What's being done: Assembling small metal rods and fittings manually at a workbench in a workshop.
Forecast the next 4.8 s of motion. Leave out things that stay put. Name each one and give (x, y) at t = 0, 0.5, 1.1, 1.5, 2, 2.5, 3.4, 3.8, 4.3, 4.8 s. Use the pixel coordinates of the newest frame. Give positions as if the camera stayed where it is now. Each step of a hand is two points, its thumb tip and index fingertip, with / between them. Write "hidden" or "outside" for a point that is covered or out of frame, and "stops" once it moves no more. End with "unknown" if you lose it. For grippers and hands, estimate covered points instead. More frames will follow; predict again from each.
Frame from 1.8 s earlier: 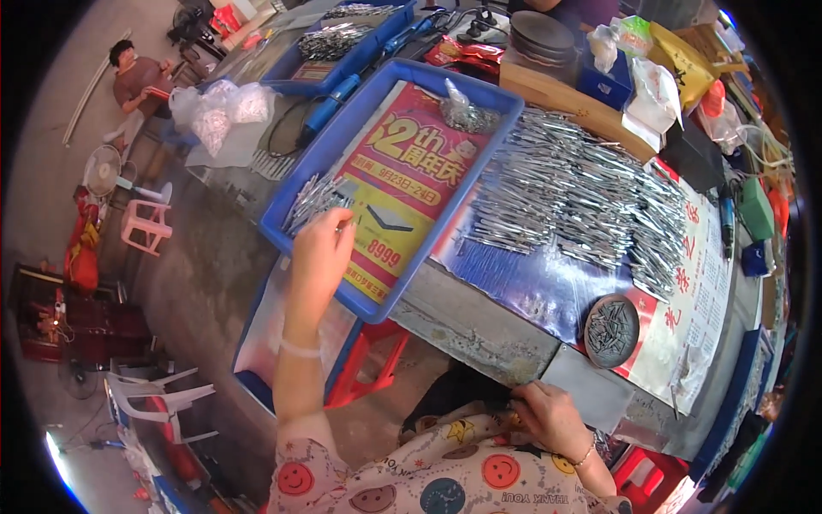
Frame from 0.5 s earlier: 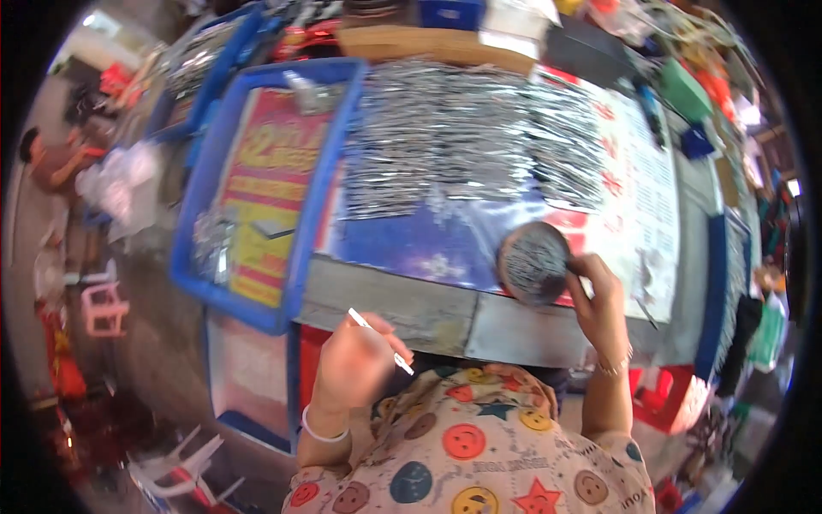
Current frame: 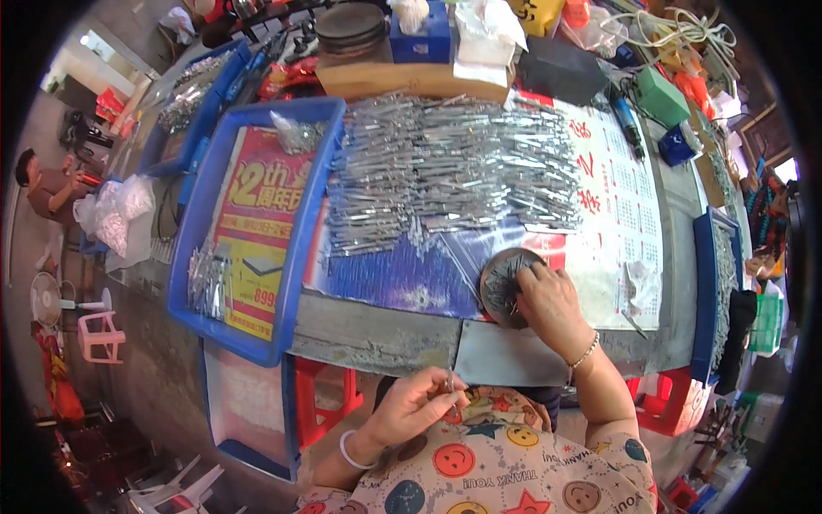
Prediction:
slim silver metal rod: (451, 383) (459, 374) (478, 365) (478, 376) (484, 389) (480, 396) (459, 405) (458, 405) (458, 404) (457, 393)
left hand: (448, 397)/(459, 386) (455, 389)/(469, 367) (473, 378)/(482, 360) (474, 385)/(481, 373) (471, 396)/(477, 389) (471, 401)/(472, 390) (464, 384)/(476, 391) (462, 382)/(474, 390) unknown
right hand: (526, 294)/(527, 286) (533, 300)/(537, 291) (510, 336)/(508, 335) (509, 354)/(507, 354) (503, 384)/(500, 372) (498, 395)/(500, 382) (481, 371)/(488, 374) (480, 371)/(487, 374) (477, 369)/(489, 376) (475, 363)/(482, 369)

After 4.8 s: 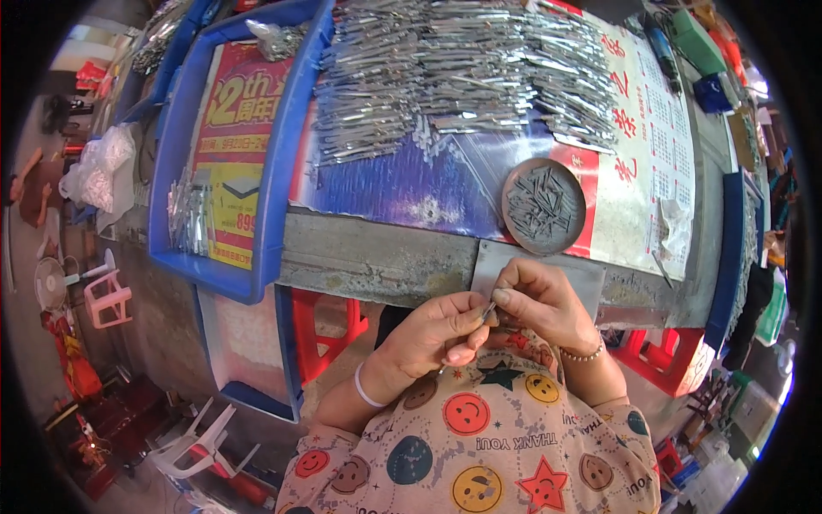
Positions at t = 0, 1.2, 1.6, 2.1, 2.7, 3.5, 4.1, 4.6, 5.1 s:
slim silver metal rod: (473, 330) (350, 166) (350, 166) (359, 162) (346, 168) hidden hidden hidden hidden
slim silver metal rod: hidden hidden hidden hidden hidden hidden hidden (204, 232) (467, 315)
left hand: (476, 307)/(489, 319) (212, 212)/(212, 211) (226, 216)/(223, 208) (362, 170)/(363, 163) (257, 202)/(253, 194) (375, 163)/(373, 153) (210, 204)/(210, 196) (217, 239)/(209, 213) (467, 331)/(478, 311)
right hand: (497, 297)/(504, 303) (469, 327)/(471, 318) (467, 336)/(471, 323) (472, 352)/(474, 336) (474, 344)/(476, 328) (464, 357)/(465, 342) (495, 311)/(494, 296) (558, 219)/(559, 205) (566, 218)/(569, 201)

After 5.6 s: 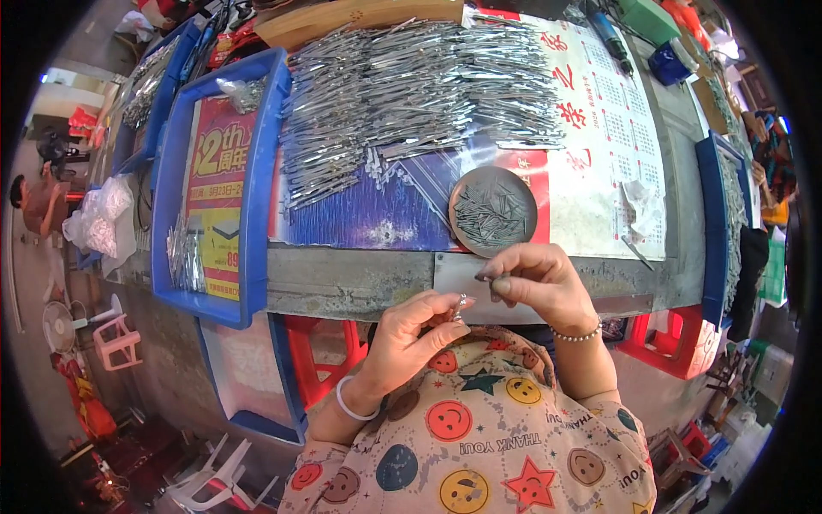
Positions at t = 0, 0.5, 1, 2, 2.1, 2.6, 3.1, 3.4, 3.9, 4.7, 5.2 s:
slim silver metal rod: (459, 308) (471, 321) (465, 326) (456, 325) (455, 326) (453, 322) (341, 193) hidden hidden hidden hidden
slim silver metal rod: hidden hidden hidden hidden hidden hidden hidden hidden hidden (320, 315) (432, 318)
left hand: (459, 330)/(464, 303) (459, 333)/(467, 315) (455, 339)/(462, 323) (438, 341)/(443, 321) (437, 343)/(443, 321) (434, 337)/(441, 315) (344, 201)/(344, 192) (322, 225)/(315, 209) (200, 259)/(192, 254) (324, 319)/(308, 312) (431, 329)/(426, 314)
right hand: (499, 285)/(488, 273) (505, 319)/(499, 303) (498, 321)/(492, 305) (473, 319)/(480, 318) (472, 320)/(480, 319) (468, 317)/(476, 319) (480, 319)/(482, 317) (478, 319)/(479, 317) (446, 339)/(447, 330) (509, 221)/(509, 202) (515, 221)/(517, 208)

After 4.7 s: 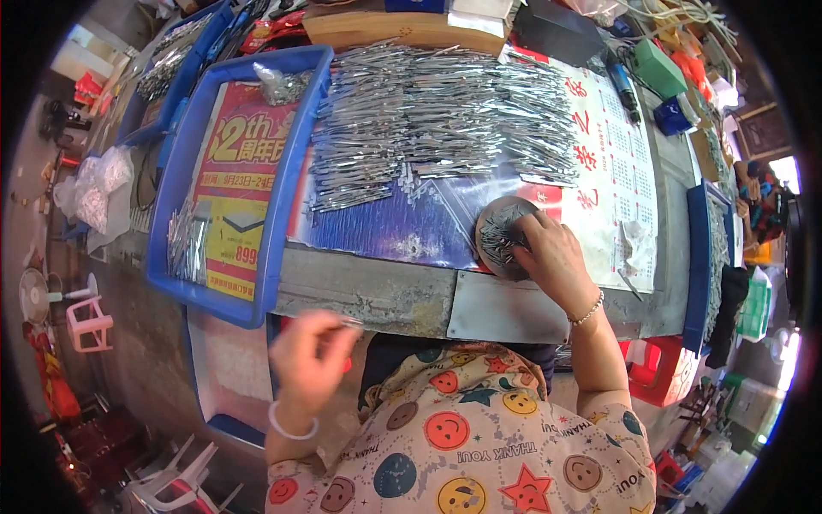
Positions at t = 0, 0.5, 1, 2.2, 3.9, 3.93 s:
slim silver metal rod: (344, 324) (456, 332) (460, 331) (487, 325) stops
left hand: (347, 327)/(333, 320) (454, 342)/(451, 328) (459, 344)/(454, 328) (479, 335)/(480, 322) (473, 343)/(472, 333) (472, 342)/(470, 330)
right hand: (523, 247)/(525, 229) (528, 247)/(531, 236) (520, 247)/(522, 236) (522, 286)/(518, 283) (502, 315)/(501, 315) (504, 313)/(502, 312)

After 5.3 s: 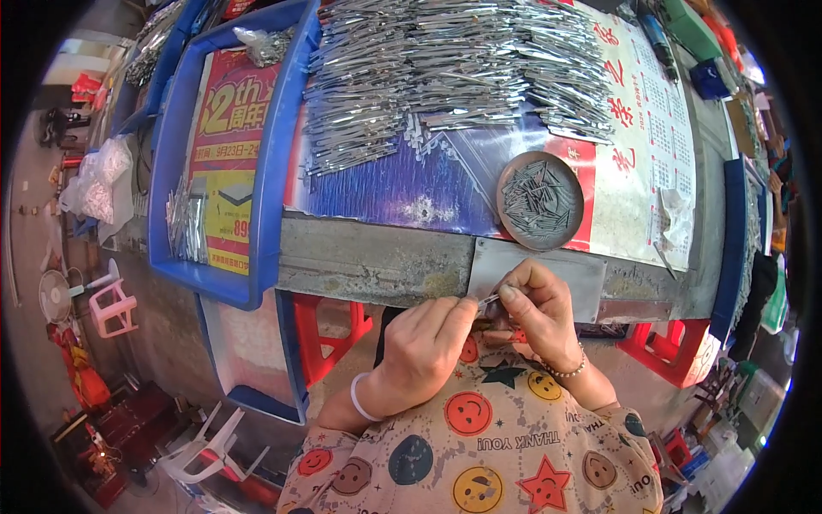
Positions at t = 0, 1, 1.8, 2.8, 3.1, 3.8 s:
left hand: (459, 324)/(470, 299) (225, 278)/(223, 267) (346, 185)/(325, 152) (261, 239)/(248, 217) (205, 228)/(198, 221) (212, 256)/(203, 242)
right hand: (503, 293)/(505, 295) (479, 307)/(483, 305) (464, 342)/(465, 332) (469, 334)/(468, 323) (448, 345)/(448, 335) (567, 217)/(573, 196)

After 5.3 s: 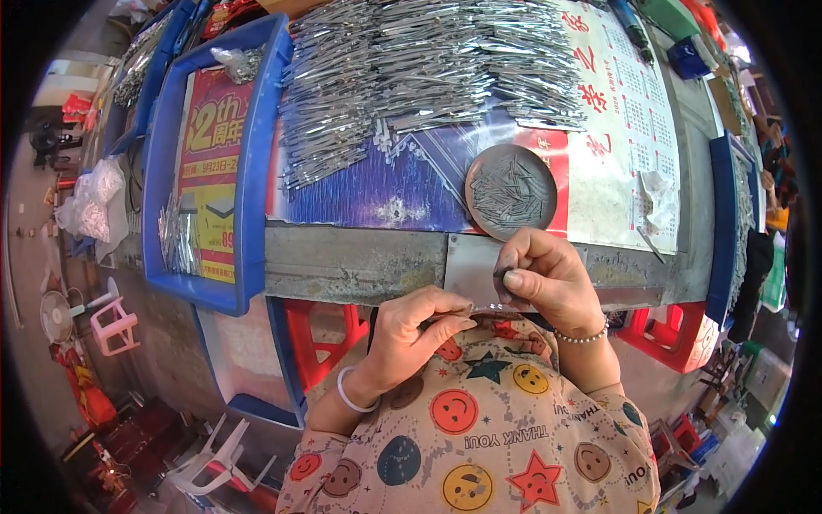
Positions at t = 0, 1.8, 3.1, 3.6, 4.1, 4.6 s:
slim silver metal rod: (483, 307) (465, 325) (412, 276) hidden hidden hidden
left hand: (465, 320)/(464, 307) (455, 328)/(466, 334) (405, 280)/(407, 277) (311, 170)/(314, 152) (175, 243)/(169, 235) (187, 234)/(179, 235)
right hand: (509, 277)/(510, 269) (490, 286)/(496, 290) (491, 267)/(491, 268) (473, 292)/(479, 292) (438, 305)/(446, 303) (451, 323)/(455, 313)

